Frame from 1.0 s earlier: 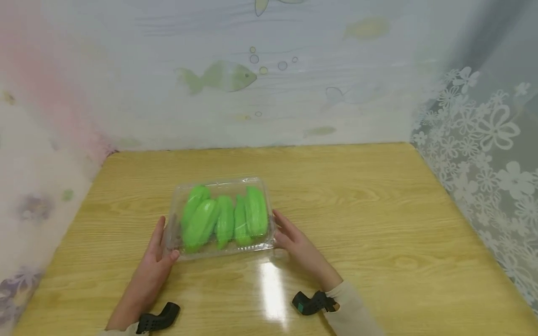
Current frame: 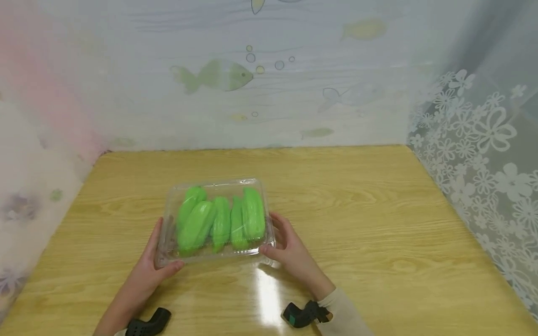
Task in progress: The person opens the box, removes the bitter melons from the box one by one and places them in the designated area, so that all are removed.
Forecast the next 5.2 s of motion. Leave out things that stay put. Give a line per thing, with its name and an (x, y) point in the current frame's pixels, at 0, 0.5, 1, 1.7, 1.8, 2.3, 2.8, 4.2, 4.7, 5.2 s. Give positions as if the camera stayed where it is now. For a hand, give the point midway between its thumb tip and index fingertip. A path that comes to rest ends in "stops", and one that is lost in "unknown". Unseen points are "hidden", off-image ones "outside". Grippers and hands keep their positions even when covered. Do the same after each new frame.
right hand: (262, 229) (260, 232) (261, 234) (260, 237) (260, 238) (261, 239) (260, 239) (262, 244) stops

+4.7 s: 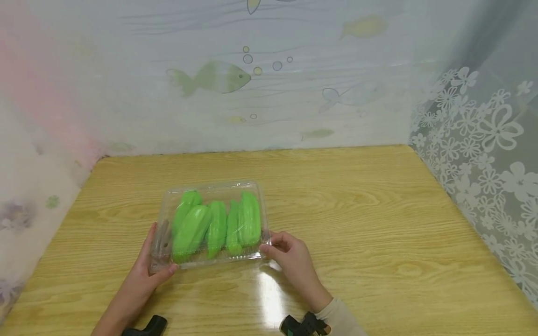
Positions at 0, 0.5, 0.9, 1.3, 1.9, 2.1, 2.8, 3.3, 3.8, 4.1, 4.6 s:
right hand: (261, 247) (262, 247) (262, 245) (253, 253) (256, 234) (256, 233) (250, 226) (248, 226) (248, 226) (251, 224) (254, 224)

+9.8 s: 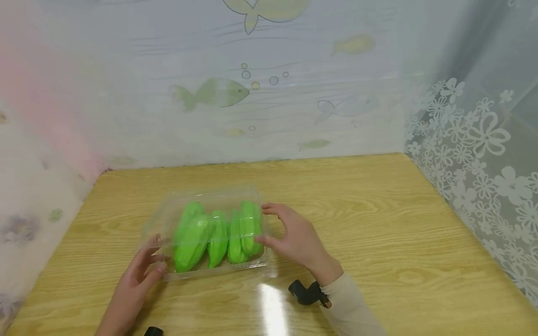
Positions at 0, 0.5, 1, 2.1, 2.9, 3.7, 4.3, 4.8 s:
clear plastic clamshell box: (214, 232) (213, 234) (215, 233) (217, 224) (218, 214) (219, 213) (220, 215) (221, 218)
left hand: (160, 250) (162, 251) (165, 253) (166, 256) stops
right hand: (257, 224) (257, 211) (260, 200) (259, 183) (261, 187) stops

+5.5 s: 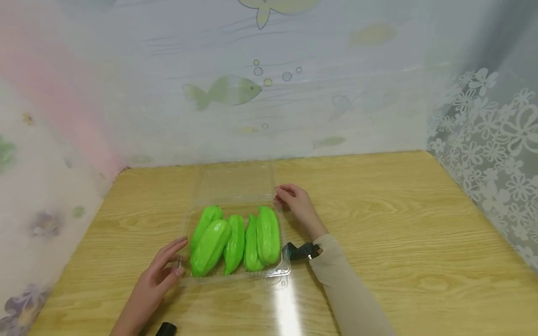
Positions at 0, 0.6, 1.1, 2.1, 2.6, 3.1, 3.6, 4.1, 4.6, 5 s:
green bitter melon: (268, 235) (268, 235) (268, 235) (266, 233) (261, 236) (260, 239) (260, 238) (267, 227) (276, 217) (283, 211)
right hand: (274, 189) (286, 193) (279, 192) (259, 211) (250, 220) (242, 226) (243, 224) (250, 212) (262, 204) (271, 198)

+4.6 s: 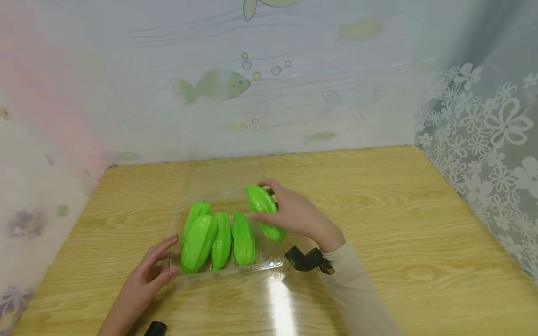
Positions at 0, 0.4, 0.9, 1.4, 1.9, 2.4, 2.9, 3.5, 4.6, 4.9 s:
green bitter melon: (266, 213) (273, 207) (283, 202) (295, 197) (308, 194) (335, 189) (347, 184) (355, 183) stops
right hand: (252, 200) (261, 194) (274, 188) (287, 184) (301, 180) (333, 172) (352, 172) (358, 172) (363, 173) (363, 171)

